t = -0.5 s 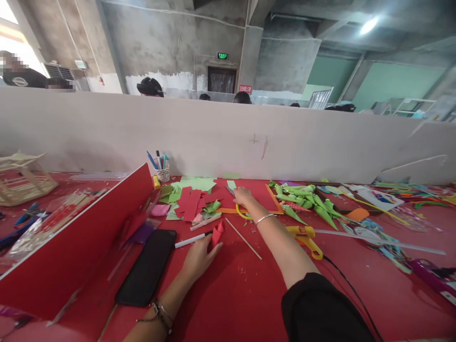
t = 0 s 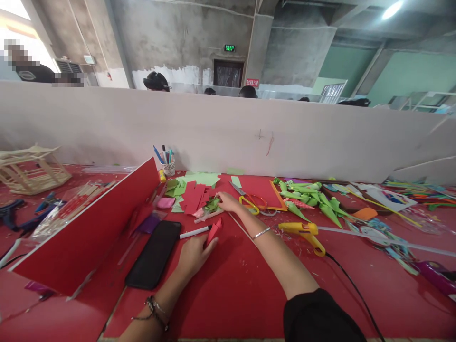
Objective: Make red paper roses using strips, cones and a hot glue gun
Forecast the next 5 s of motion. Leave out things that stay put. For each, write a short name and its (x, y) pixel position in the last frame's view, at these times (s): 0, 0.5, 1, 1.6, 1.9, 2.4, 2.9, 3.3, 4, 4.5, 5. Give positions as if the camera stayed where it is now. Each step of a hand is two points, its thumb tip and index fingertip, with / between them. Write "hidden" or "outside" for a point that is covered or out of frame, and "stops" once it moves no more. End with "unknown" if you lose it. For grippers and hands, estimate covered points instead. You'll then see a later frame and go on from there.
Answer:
red paper cone: (214, 231) (202, 240) (215, 239) stops
small clear bag of pink material: (199, 213) (198, 212) (214, 197) (247, 251) (248, 251) (246, 253) (242, 253) (230, 270) (236, 256) (234, 259) (240, 264)
left hand: (214, 239)/(210, 246) (203, 250)/(196, 265) (212, 253)/(203, 254) (147, 259)/(140, 236) (148, 265)/(141, 240) (147, 267)/(139, 239) (145, 260)/(140, 236) (229, 281)/(232, 252) (247, 264)/(247, 251) (250, 274)/(244, 252) (250, 279)/(248, 246)

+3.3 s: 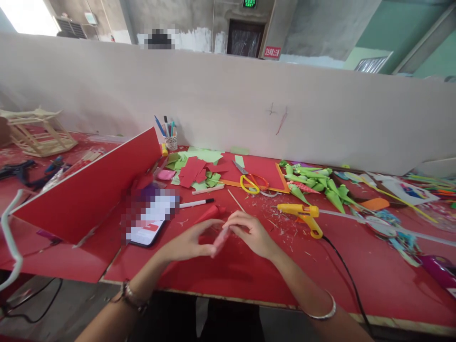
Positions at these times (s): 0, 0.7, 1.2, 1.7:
small clear bag of pink material: (220, 239) (227, 222) (226, 225) (231, 230)
left hand: (217, 248)/(224, 224) (236, 235)/(240, 225) (239, 244)/(236, 225) (238, 249)/(241, 220)
right hand: (232, 226)/(225, 229) (237, 228)/(232, 221) (240, 232)/(227, 230) (235, 228)/(230, 235)

